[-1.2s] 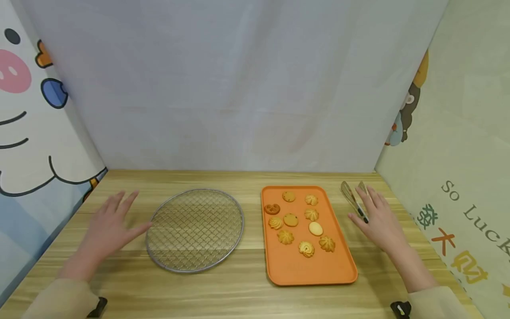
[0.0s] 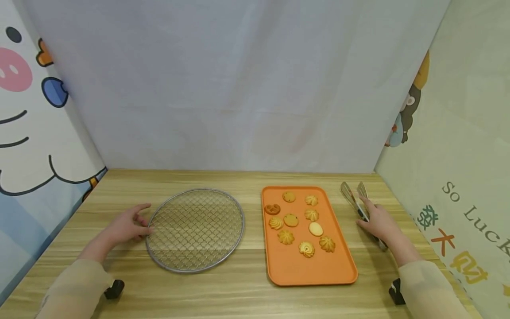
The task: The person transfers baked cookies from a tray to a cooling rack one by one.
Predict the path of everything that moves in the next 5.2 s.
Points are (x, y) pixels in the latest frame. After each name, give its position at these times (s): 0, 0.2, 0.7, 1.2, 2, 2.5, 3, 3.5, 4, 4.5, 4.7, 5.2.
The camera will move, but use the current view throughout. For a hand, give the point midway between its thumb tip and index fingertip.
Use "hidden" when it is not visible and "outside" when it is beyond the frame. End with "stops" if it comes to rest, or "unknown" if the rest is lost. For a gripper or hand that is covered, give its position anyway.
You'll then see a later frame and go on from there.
metal tongs: (361, 209) (361, 209) (359, 203) (357, 196) (350, 190) (340, 196) (328, 215) (320, 229) (317, 235) stops
right hand: (349, 206) (351, 206) (356, 204) (356, 200) (348, 195) (338, 202) (328, 215) (320, 227) (317, 232) stops

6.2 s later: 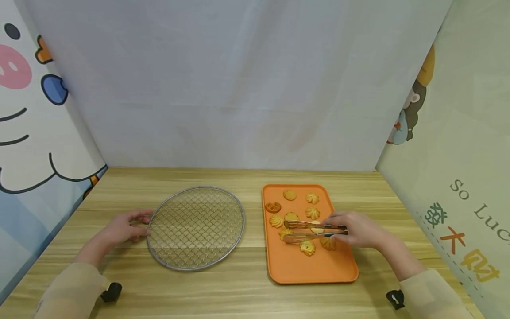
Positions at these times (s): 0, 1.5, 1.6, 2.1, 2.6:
metal tongs: (317, 230) (294, 200) (289, 198) (266, 189) (244, 183)
ridged golden cookie: (285, 234) (259, 203) (255, 200) (233, 191) (213, 186)
right hand: (318, 228) (298, 200) (294, 198) (273, 189) (254, 184)

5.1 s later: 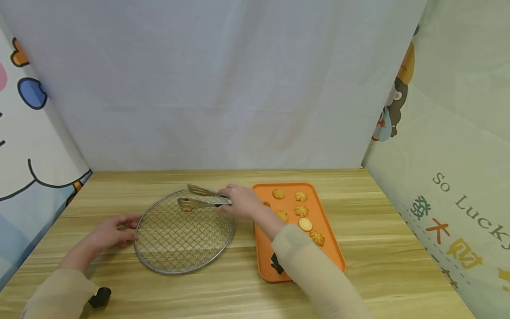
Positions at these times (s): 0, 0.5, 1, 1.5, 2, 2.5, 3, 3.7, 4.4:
metal tongs: (208, 198) (220, 190) (235, 183) (254, 179) (278, 182) (296, 197) (301, 214) (295, 219) (295, 219)
right hand: (218, 198) (229, 191) (243, 184) (261, 180) (282, 185) (299, 200) (302, 216) (296, 217) (295, 218)

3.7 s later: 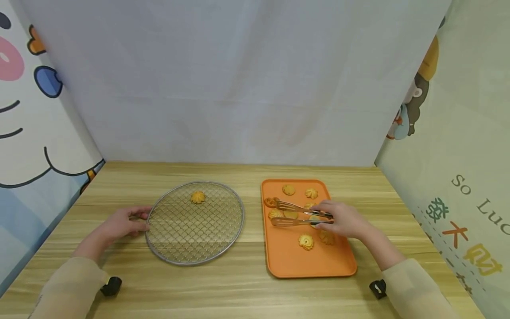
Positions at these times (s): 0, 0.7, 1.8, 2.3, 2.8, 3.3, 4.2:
metal tongs: (304, 216) (304, 216) (303, 217) (303, 216) (303, 214) (300, 208) (278, 192)
swirled golden cookie: (275, 215) (275, 215) (275, 217) (274, 216) (274, 214) (270, 208) (246, 193)
right hand: (306, 215) (304, 216) (306, 217) (306, 216) (307, 214) (305, 208) (285, 194)

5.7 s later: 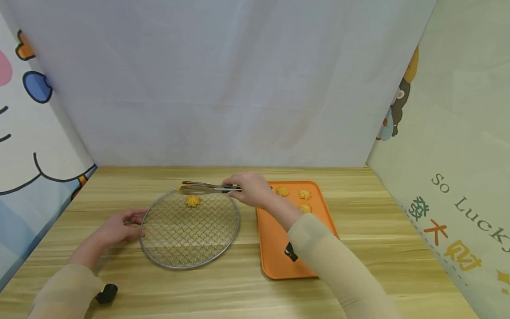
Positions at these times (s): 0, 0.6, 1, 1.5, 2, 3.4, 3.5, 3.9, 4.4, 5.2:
metal tongs: (213, 188) (200, 199) (199, 203) (199, 204) (199, 208) (229, 189) (231, 187) (247, 183) (271, 182) (293, 192)
swirled golden cookie: (184, 190) (174, 200) (175, 204) (175, 207) (175, 214) stops
right hand: (223, 188) (211, 198) (209, 201) (209, 202) (209, 207) (238, 189) (240, 188) (254, 185) (275, 184) (294, 195)

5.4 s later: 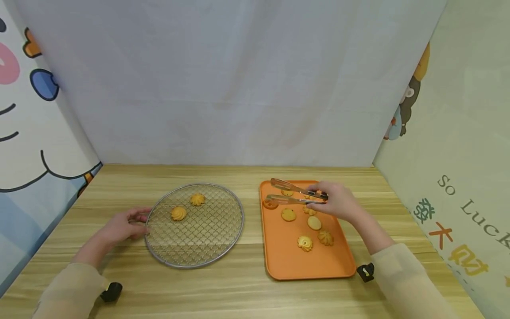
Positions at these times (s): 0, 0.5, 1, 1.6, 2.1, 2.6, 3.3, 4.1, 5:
metal tongs: (300, 194) (297, 200) (296, 201) (296, 201) (296, 201) (299, 199) (301, 196) (294, 187) (266, 177)
brown pretzel-shaped cookie: (270, 204) (270, 204) (270, 204) (270, 204) (269, 202) (270, 201) (272, 196) (262, 187) (231, 177)
right hand: (301, 197) (300, 200) (297, 201) (298, 201) (299, 202) (302, 200) (303, 198) (298, 190) (272, 180)

